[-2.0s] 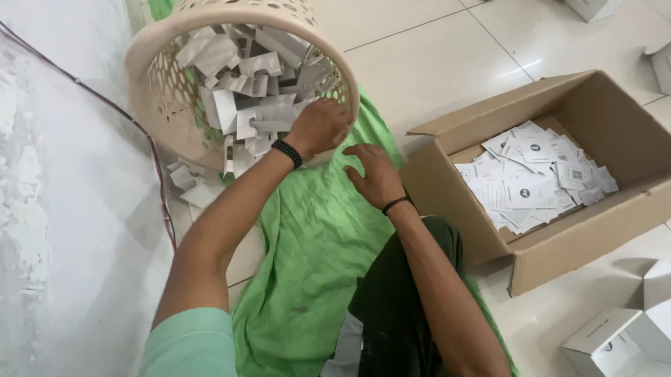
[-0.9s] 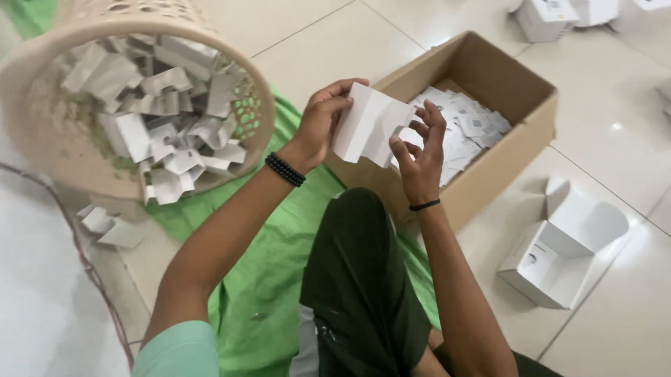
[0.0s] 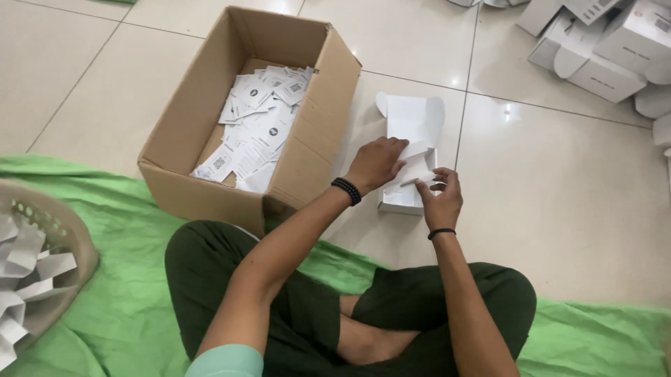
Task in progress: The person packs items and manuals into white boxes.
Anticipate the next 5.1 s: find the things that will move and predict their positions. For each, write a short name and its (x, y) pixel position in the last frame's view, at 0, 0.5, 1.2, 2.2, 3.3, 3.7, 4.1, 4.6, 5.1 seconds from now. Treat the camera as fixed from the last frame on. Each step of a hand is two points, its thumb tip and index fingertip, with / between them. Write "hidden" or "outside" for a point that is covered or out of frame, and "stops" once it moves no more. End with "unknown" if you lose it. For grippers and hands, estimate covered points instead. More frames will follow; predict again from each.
white notched cardboard cover insert: hidden hidden outside outside (479, 154) (437, 165) (413, 162) (409, 155) (400, 168)
left hand: (404, 164)/(405, 145) (412, 166)/(417, 152) (603, 257)/(621, 244) (638, 350)/(648, 335) (465, 193)/(469, 175) (422, 176)/(418, 143) (395, 171)/(391, 139) (397, 175)/(393, 135) (386, 191)/(383, 155)
right hand: (417, 182)/(435, 173) (416, 201)/(442, 179) (594, 264)/(620, 255) outside (481, 191)/(476, 188) (483, 165)/(461, 153) (446, 144)/(439, 144) (444, 144)/(435, 149) (417, 166)/(422, 156)

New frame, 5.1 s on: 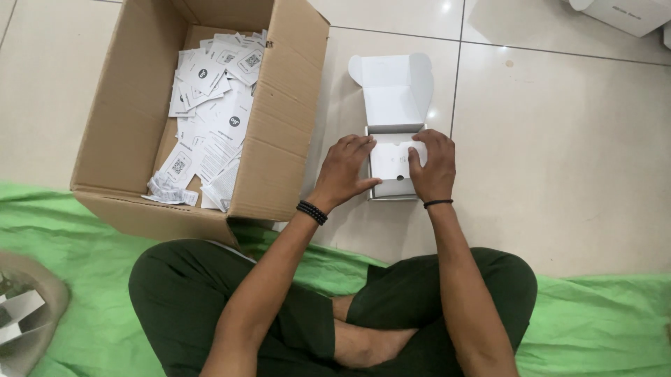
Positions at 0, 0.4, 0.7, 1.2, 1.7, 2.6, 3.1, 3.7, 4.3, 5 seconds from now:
white product box: (396, 157) (387, 157) (384, 164) (382, 153) (386, 154) (433, 157) (463, 113) outside stops
white notched cardboard cover insert: (394, 161) (388, 157) (386, 162) (380, 157) hidden hidden hidden hidden hidden hidden
left hand: (379, 184)/(373, 142) (366, 175)/(367, 144) (378, 176)/(363, 123) (350, 87)/(349, 77) (328, 117)/(353, 107) (366, 153)/(363, 117) (280, 102)/(273, 61) (292, 109)/(272, 68) (339, 113)/(327, 82) (536, 171)/(532, 134)
right hand: (413, 150)/(418, 138) (399, 194)/(424, 144) (399, 191)/(425, 149) (456, 91)/(434, 87) (468, 136)/(434, 121) (431, 184)/(473, 166) (465, 126)/(494, 135) (361, 80)/(366, 66) (493, 158)/(499, 144) outside

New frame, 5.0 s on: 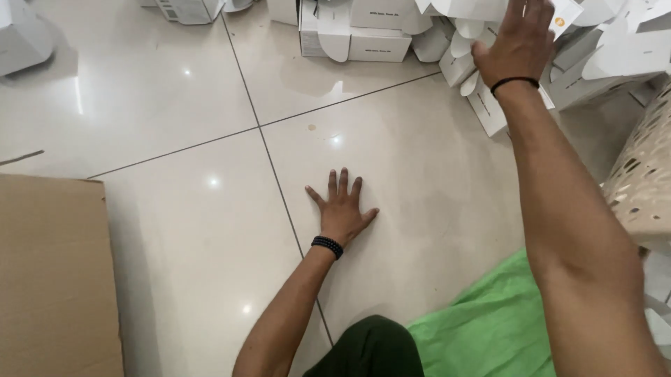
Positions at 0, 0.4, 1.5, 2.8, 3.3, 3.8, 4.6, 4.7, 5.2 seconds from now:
white product box: (550, 16) (554, 14) (246, 301) (256, 299) stops
white paper manuals: hidden hidden hidden hidden (73, 301) outside outside outside outside
left hand: (376, 213)/(357, 180) (378, 205)/(359, 173) (261, 302)/(203, 274) outside/(5, 369) (76, 322)/(58, 317) outside/(4, 356) (41, 366)/(36, 354) (27, 375)/(27, 367) outside
right hand: (482, 46)/outside (492, 13)/(495, 14) (218, 258)/(189, 230) outside outside outside (7, 364)/(19, 350) (5, 366)/(15, 351) outside

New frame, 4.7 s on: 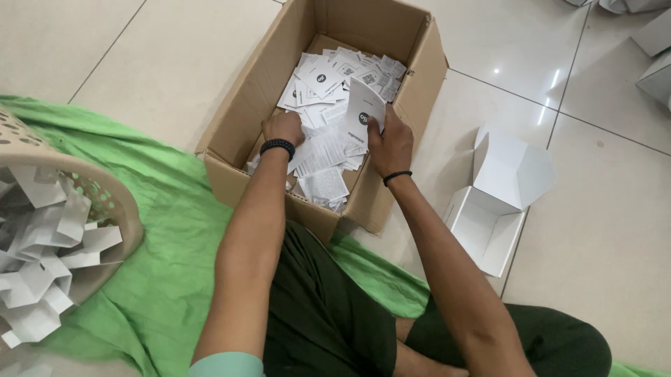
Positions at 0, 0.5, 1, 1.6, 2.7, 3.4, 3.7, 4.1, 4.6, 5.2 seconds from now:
white paper manuals: (364, 111) (352, 116) (340, 110) (340, 105) (502, 211) (474, 226) (470, 236) stops
folded white cardboard insert: hidden hidden hidden hidden hidden hidden hidden hidden (42, 218) (52, 232)
left hand: (296, 134)/(296, 130) (317, 94)/(320, 89) (318, 80)/(327, 78) (310, 130)/(312, 129) (459, 192)/(460, 179) (470, 219)/(462, 201) (469, 204)/(462, 185) (300, 144)/(295, 132) (53, 237)/(40, 231) (46, 218)/(43, 212)
right hand: (371, 118)/(378, 114) (363, 122)/(366, 113) (348, 116)/(361, 98) (357, 113)/(354, 103) (496, 211)/(522, 199) (476, 227)/(495, 204) (479, 219)/(493, 199) (315, 170)/(314, 146) (120, 259)/(114, 243) (144, 231)/(139, 212)

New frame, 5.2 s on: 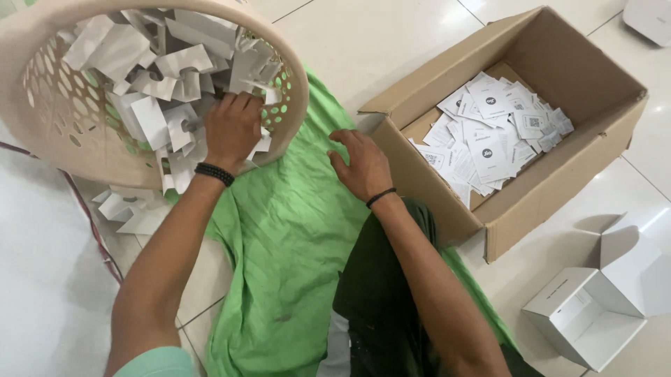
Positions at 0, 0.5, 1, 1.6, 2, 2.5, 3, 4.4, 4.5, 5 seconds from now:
white product box: (592, 312) (592, 312) (592, 312) (592, 312) (592, 312) (592, 312) (592, 312) (592, 312) (592, 312) (598, 297)
folded white cardboard insert: (250, 126) (467, 165) (640, 281) (599, 297) (600, 295) (600, 295) (600, 295) hidden hidden hidden
left hand: (257, 112)/(257, 107) (469, 159)/(461, 144) (634, 280)/(623, 261) (597, 308)/(613, 283) outside outside outside (643, 323)/(652, 269) (621, 316)/(642, 265) (592, 304)/(620, 265)
right hand: (329, 156)/(332, 140) (479, 169)/(504, 143) outside (641, 307)/(650, 291) outside outside outside outside outside (641, 321)/outside

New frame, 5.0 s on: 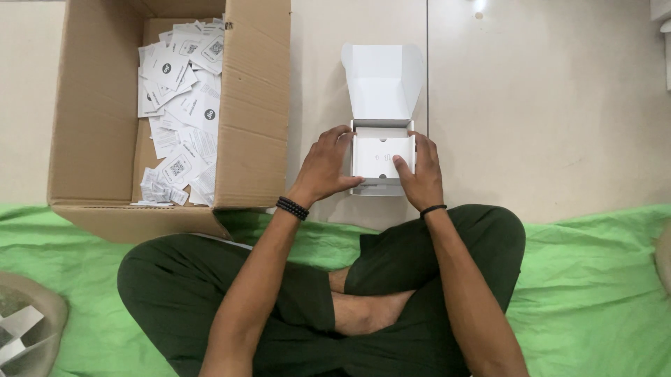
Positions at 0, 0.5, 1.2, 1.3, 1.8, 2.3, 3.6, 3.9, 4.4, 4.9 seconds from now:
white product box: (383, 152) (383, 153) (377, 150) (377, 150) (372, 153) (374, 152) (369, 161) (368, 163) (372, 160) (382, 166)
white notched cardboard cover insert: (382, 157) (387, 164) (397, 159) (396, 160) (386, 162) (381, 159) (348, 176) (341, 179) (349, 173) (360, 182)
left hand: (360, 180)/(350, 133) (371, 185)/(367, 131) (399, 184)/(408, 151) (399, 185)/(412, 152) (383, 180)/(398, 143) (365, 164)/(371, 162) (344, 153)/(343, 131) (343, 155)/(344, 134) (334, 161)/(344, 131) (347, 171)/(355, 137)
right hand: (397, 158)/(413, 132) (389, 169)/(417, 133) (400, 187)/(413, 147) (401, 187)/(416, 148) (399, 192)/(410, 151) (400, 191)/(410, 152) (361, 193)/(356, 152) (360, 195)/(353, 151) (361, 187)/(356, 150) (362, 201)/(355, 155)

